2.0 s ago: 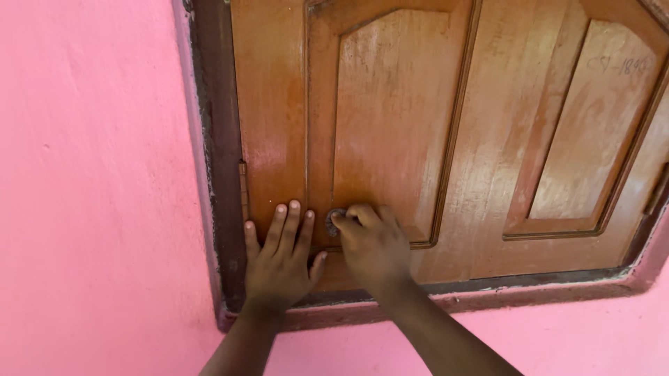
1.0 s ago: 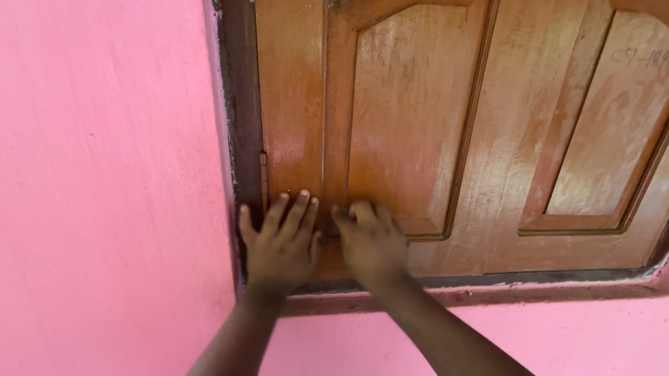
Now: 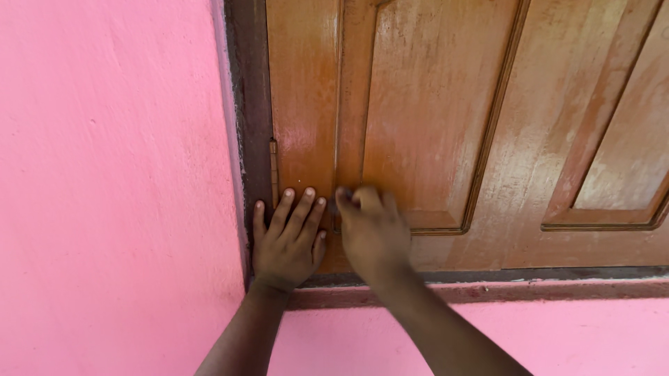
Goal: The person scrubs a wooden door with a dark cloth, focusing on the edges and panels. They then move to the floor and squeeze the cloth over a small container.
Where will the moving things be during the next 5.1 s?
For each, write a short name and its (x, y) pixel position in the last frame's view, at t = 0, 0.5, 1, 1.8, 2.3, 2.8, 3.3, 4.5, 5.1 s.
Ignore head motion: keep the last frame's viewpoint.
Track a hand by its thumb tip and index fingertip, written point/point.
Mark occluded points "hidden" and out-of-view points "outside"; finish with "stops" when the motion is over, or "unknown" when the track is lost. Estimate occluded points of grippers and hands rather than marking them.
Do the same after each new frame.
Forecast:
dark cloth: (339, 203) (346, 191) (401, 238) (398, 223) (353, 240) (347, 236) (353, 229) (321, 179) (307, 210)
left hand: (321, 229)/(321, 199) (320, 229)/(319, 199) (317, 245)/(315, 214) (329, 258)/(317, 222) (328, 259)/(317, 223) (327, 259)/(316, 222) (326, 259)/(317, 223) (274, 225)/(273, 183) (251, 233)/(268, 201)
right hand: (346, 212)/(337, 192) (358, 202)/(353, 179) (411, 238)/(401, 222) (408, 229)/(405, 213) (359, 249)/(354, 231) (355, 247)/(352, 229) (362, 233)/(359, 221) (330, 187)/(325, 169) (319, 215)/(308, 203)

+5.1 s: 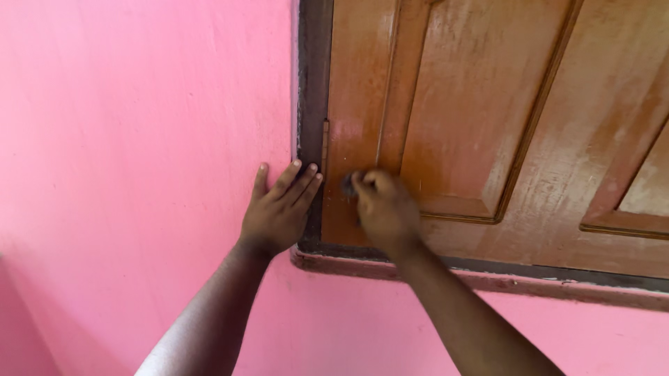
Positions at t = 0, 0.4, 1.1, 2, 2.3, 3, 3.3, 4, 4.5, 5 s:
dark cloth: (350, 186) (343, 174) (328, 193) (324, 219) (326, 230) (342, 238) (346, 243) (369, 233) (358, 220) (347, 231)
left hand: (300, 201)/(317, 174) (304, 207)/(318, 177) (304, 207)/(309, 175) (311, 212)/(312, 188) (311, 217)/(311, 194) (310, 223)/(312, 198) (323, 226)/(330, 204) (342, 236)/(337, 202) (339, 238)/(328, 203) (340, 234)/(329, 203)
right hand: (360, 191)/(351, 179) (353, 181)/(344, 168) (332, 199)/(324, 186) (332, 240)/(324, 215) (341, 244)/(332, 218) (353, 243)/(345, 236) (355, 250)/(347, 242) (381, 239)/(377, 225) (368, 229)/(364, 214) (355, 238)/(346, 224)

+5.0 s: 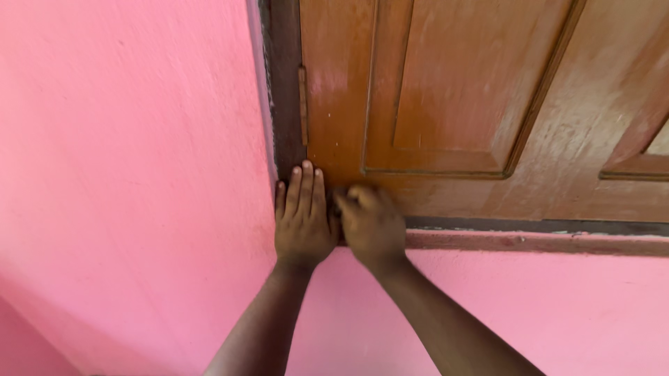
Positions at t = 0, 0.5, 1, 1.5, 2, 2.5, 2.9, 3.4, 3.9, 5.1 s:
dark cloth: (339, 200) (387, 196) (407, 210) (413, 215) (453, 210) (455, 203) (467, 201) (463, 193) (460, 187) (477, 221)
left hand: (331, 203)/(315, 170) (335, 205)/(336, 176) (369, 211)/(381, 175) (374, 211)/(380, 175) (409, 207)/(423, 175) (410, 211)/(422, 177) (408, 212)/(422, 176) (409, 210)/(417, 180) (410, 208)/(420, 176) (451, 209)/(467, 177)
right hand: (348, 207)/(337, 192) (403, 203)/(394, 187) (420, 218)/(412, 205) (425, 221)/(417, 206) (460, 218)/(461, 206) (460, 211)/(463, 199) (474, 209)/(476, 196) (470, 201)/(473, 185) (464, 196)/(466, 181) (492, 222)/(484, 211)

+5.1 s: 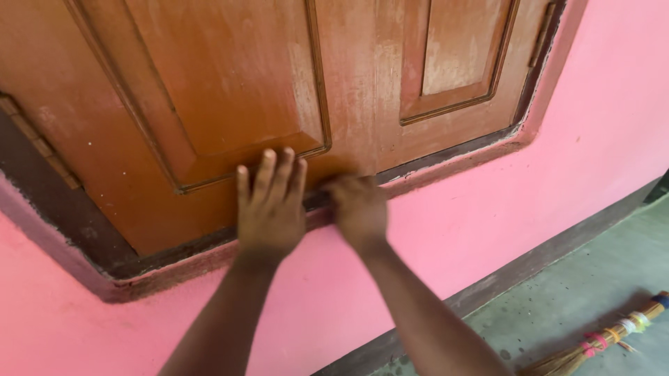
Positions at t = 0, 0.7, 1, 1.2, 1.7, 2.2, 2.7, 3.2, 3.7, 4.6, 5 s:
dark cloth: (328, 196) (378, 183) (367, 195) (412, 219) (382, 226) (368, 230) (361, 229) (279, 222) (274, 222) (222, 241) (272, 254)
left hand: (296, 196)/(299, 160) (308, 208)/(310, 174) (310, 210)/(312, 177) (310, 212)/(312, 179) (315, 209)/(313, 178) (283, 229)/(280, 196) (266, 236)/(262, 201) (227, 248)/(224, 214) (210, 256)/(197, 225) (201, 280)/(153, 241) (186, 285)/(132, 255)
right hand: (341, 192)/(331, 185) (385, 183)/(381, 174) (378, 193)/(370, 187) (363, 194)/(357, 188) (326, 216)/(324, 216) (312, 215)/(306, 212) (306, 212)/(300, 208) (283, 222)/(276, 219) (281, 225)/(275, 218) (226, 245)/(219, 241) (198, 258)/(188, 255)

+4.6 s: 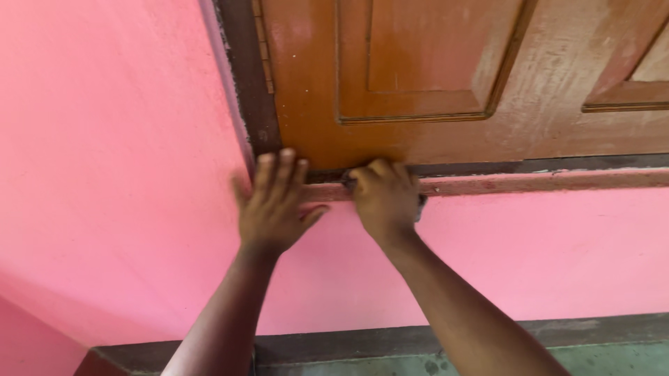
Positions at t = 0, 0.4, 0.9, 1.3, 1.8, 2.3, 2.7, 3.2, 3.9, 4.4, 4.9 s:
dark cloth: (352, 181) (394, 206) (362, 196) (428, 182) (524, 188) (548, 185) (551, 180) (580, 180) (624, 180) (653, 183) (664, 183)
left hand: (325, 208)/(300, 162) (310, 208)/(279, 169) (305, 213)/(266, 172) (378, 218)/(354, 170) (523, 174)/(540, 139) (550, 176)/(563, 141) (550, 190)/(563, 149) (579, 175)/(598, 145) (628, 157)/(651, 128) (629, 158)/(648, 129) (626, 156)/(645, 127)
right hand: (355, 185)/(349, 179) (330, 188)/(323, 183) (294, 195)/(295, 190) (441, 180)/(433, 172) (527, 177)/(526, 170) (557, 181)/(549, 175) (564, 177)/(559, 170) (600, 178)/(595, 168) (655, 171)/(644, 163) outside outside

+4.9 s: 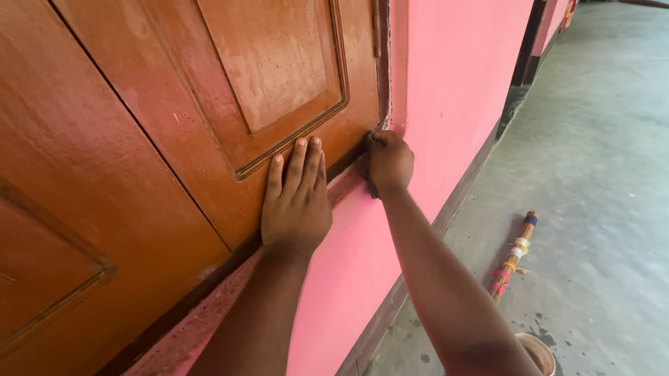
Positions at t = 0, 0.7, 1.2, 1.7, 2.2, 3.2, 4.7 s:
dark cloth: (367, 167) (376, 163) (375, 157) (385, 170) (409, 183) (423, 206) (487, 291)
left hand: (318, 183)/(314, 149) (318, 183)/(312, 150) (315, 183)/(313, 150) (318, 185)/(316, 151) (316, 187)/(315, 154) (342, 179)/(332, 170) (473, 282)/(474, 265)
right hand: (374, 140)/(373, 135) (381, 139)/(379, 135) (384, 117)/(383, 108) (398, 144)/(392, 139) (419, 156)/(406, 145) (426, 178)/(415, 174) (494, 297)/(487, 283)

